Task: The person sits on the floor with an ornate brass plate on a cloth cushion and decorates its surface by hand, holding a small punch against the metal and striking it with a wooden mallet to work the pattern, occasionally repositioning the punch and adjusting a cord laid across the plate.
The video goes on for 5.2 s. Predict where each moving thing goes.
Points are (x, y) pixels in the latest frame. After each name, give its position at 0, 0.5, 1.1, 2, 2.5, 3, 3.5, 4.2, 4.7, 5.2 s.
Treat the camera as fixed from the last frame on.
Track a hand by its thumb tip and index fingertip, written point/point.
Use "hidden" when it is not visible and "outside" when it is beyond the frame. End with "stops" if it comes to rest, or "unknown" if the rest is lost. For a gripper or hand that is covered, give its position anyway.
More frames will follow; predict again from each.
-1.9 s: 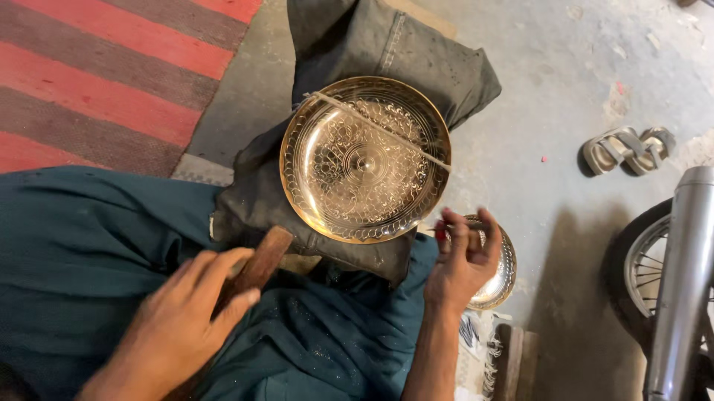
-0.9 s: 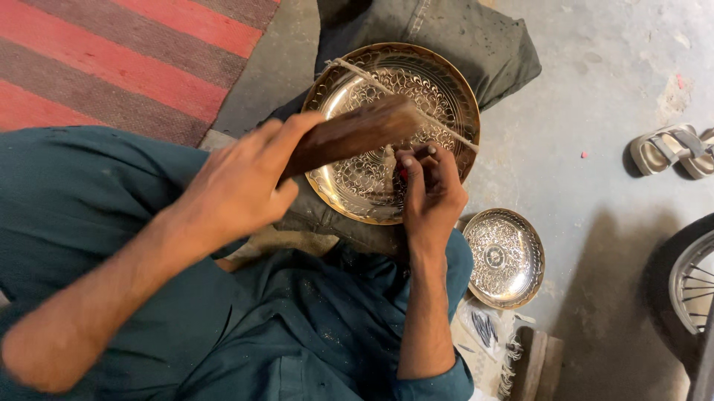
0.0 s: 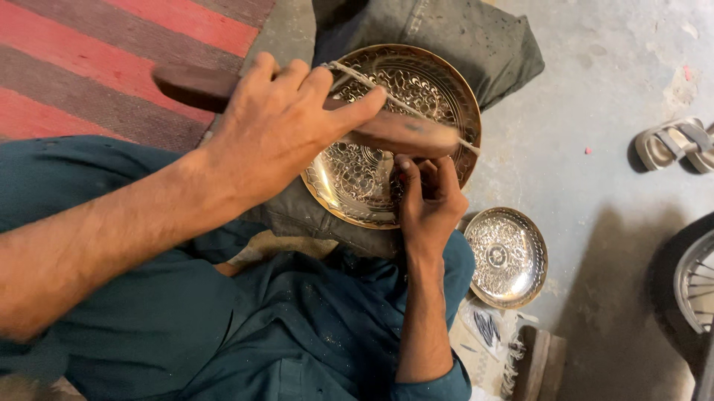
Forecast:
wooden mallet stick: (307, 111) (303, 110) (304, 113) (337, 106) (339, 113) (309, 101) (307, 176) (326, 141) (296, 145) (292, 148)
left hand: (318, 116)/(379, 81) (318, 105)/(375, 74) (315, 110)/(369, 78) (321, 100)/(373, 80) (318, 130)/(366, 77) (321, 114)/(375, 68) (295, 210)/(325, 134) (301, 161)/(334, 100) (287, 141)/(335, 101) (291, 138)/(333, 100)
right hand: (407, 160)/(417, 152) (407, 162)/(416, 159) (408, 162)/(417, 160) (413, 165)/(423, 148) (419, 161)/(431, 145) (413, 158)/(422, 149) (405, 169)/(416, 151) (403, 166)/(415, 149) (403, 166)/(411, 148) (402, 165)/(407, 153)

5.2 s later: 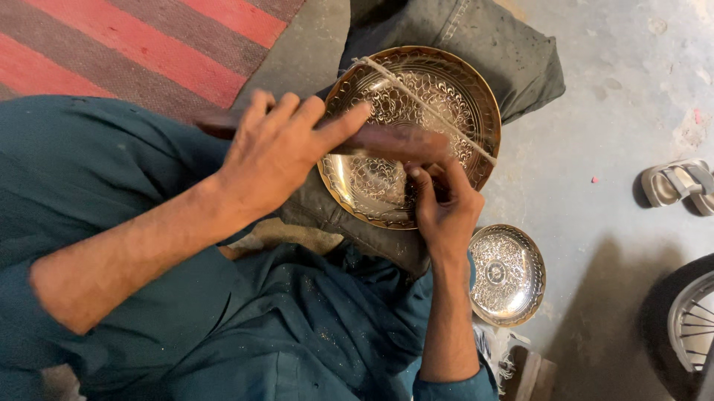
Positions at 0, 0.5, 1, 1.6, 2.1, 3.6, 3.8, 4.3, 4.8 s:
wooden mallet stick: (324, 135) (331, 128) (327, 128) (332, 129) (328, 113) (250, 286) stops
small metal punch: (425, 167) (426, 164) (428, 169) (431, 168) (429, 164) (508, 175) (502, 179) (505, 174) (424, 168)
left hand: (315, 130)/(364, 97) (310, 126)/(363, 95) (314, 121)/(367, 98) (314, 129)/(368, 98) (318, 111)/(379, 86) (340, 111)/(332, 104) (368, 59)/(364, 50) (346, 74)/(350, 61) (264, 304)/(257, 249)
right hand: (417, 170)/(424, 158) (418, 170)/(425, 153) (421, 171)/(424, 161) (423, 171)/(427, 155) (421, 166)/(428, 160) (497, 172)/(506, 155) (488, 177)/(493, 161) (494, 165)/(498, 150) (420, 178)/(428, 161)

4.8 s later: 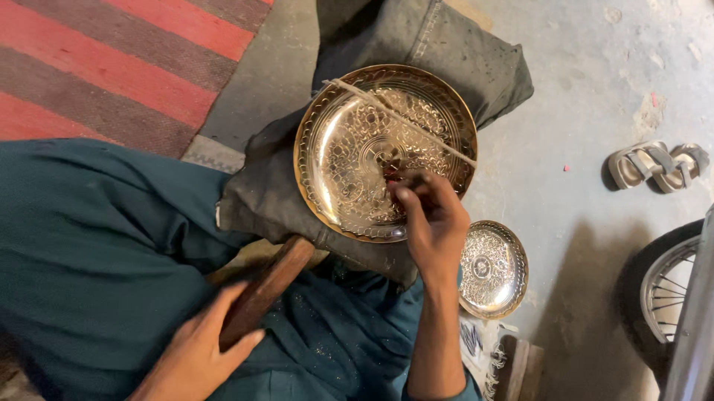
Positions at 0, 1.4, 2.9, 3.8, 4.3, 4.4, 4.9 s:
wooden mallet stick: (245, 312) (333, 150) (310, 155) (318, 147) (309, 151) (320, 145) (322, 154)
left hand: (262, 329)/(249, 274) (307, 171)/(344, 107) (300, 142)/(347, 118) (294, 142)/(348, 116) (300, 137)/(359, 118) (314, 132)/(363, 113) (296, 171)/(335, 112)
right hand: (404, 192)/(410, 176) (397, 184)/(409, 168) (396, 186)/(402, 170) (401, 186)/(409, 168) (400, 181)/(408, 172) (399, 181)/(406, 169) (408, 180)/(413, 162)

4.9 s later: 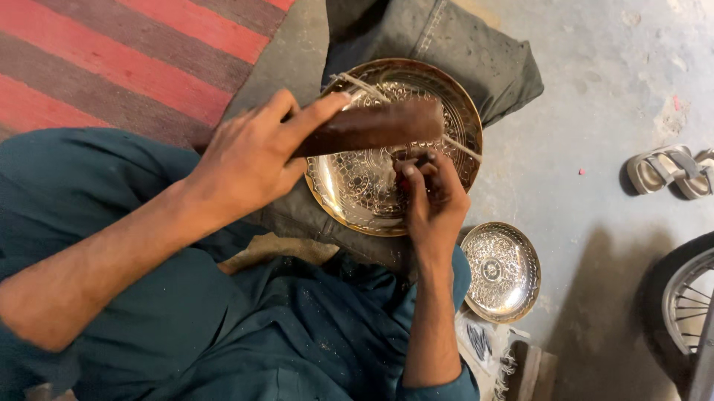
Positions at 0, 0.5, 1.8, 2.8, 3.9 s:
wooden mallet stick: (324, 134) (316, 138) (311, 131) (316, 122) (306, 125)
left hand: (301, 156)/(338, 96) (301, 155)/(342, 104) (306, 123)/(354, 101) (301, 114)/(355, 96) (297, 118)/(351, 91)

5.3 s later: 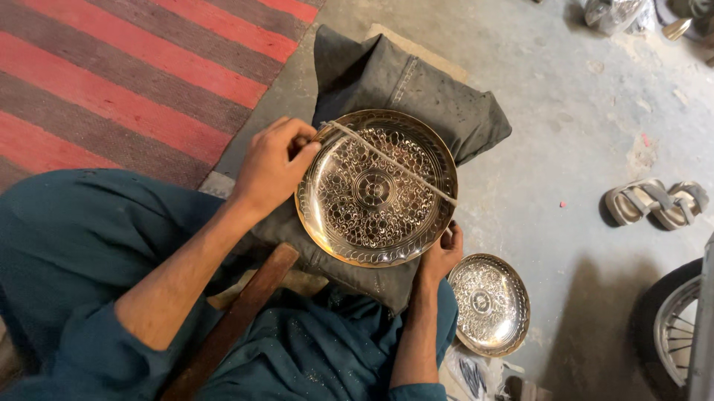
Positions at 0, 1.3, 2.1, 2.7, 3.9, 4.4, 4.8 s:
wooden mallet stick: (232, 323) (256, 255) (285, 178) (279, 176) (286, 174) (301, 171) (304, 164)
small metal punch: (448, 233) (388, 208) (391, 206) (389, 210) (387, 211) (388, 206) (390, 206)
left hand: (321, 140)/(316, 132) (258, 284)/(260, 231) (283, 181)/(328, 146) (288, 172)/(336, 150) (290, 165)/(335, 145) (293, 161)/(334, 143) (292, 156)/(337, 140)
right hand: (436, 214)/(446, 206) (381, 214)/(386, 199) stops

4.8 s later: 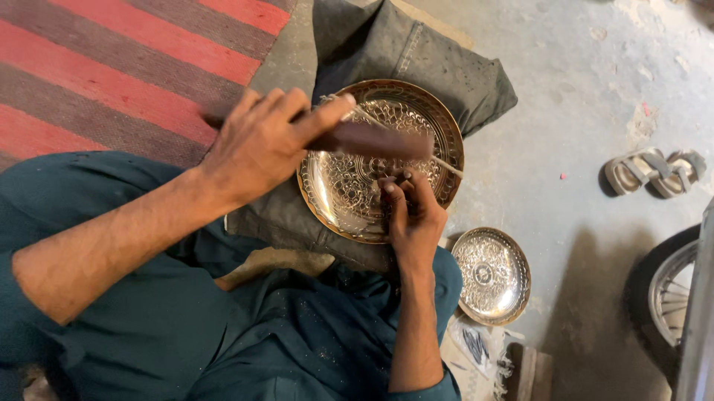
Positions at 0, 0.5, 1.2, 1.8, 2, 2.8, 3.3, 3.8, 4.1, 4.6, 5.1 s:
wooden mallet stick: (318, 134) (333, 130) (284, 139) (245, 305) (248, 306) (248, 306) (248, 307) (281, 226) (291, 185) (320, 150) (298, 153)
small metal punch: (400, 178) (404, 176) (420, 181) (460, 209) (455, 211) (452, 212) (438, 206) (397, 176) stops
knotted beige cord: (379, 123) (379, 123) (379, 123) (379, 123) (379, 123) (403, 140) (382, 145) stops
left hand: (302, 128)/(349, 109) (319, 153)/(351, 95) (281, 150)/(322, 108) (273, 277)/(260, 227) (305, 209)/(292, 190) (325, 116)/(320, 106) (269, 318)/(252, 274) (284, 255)/(280, 199) (280, 213)/(297, 152) (293, 171)/(329, 120) (296, 151)/(334, 120)
right hand: (393, 185)/(401, 172) (395, 182)/(407, 167) (420, 180)/(426, 169) (467, 197)/(469, 194) (448, 193)/(450, 187) (439, 192)/(455, 182) (443, 208)/(453, 194) (393, 181)/(395, 164) stops

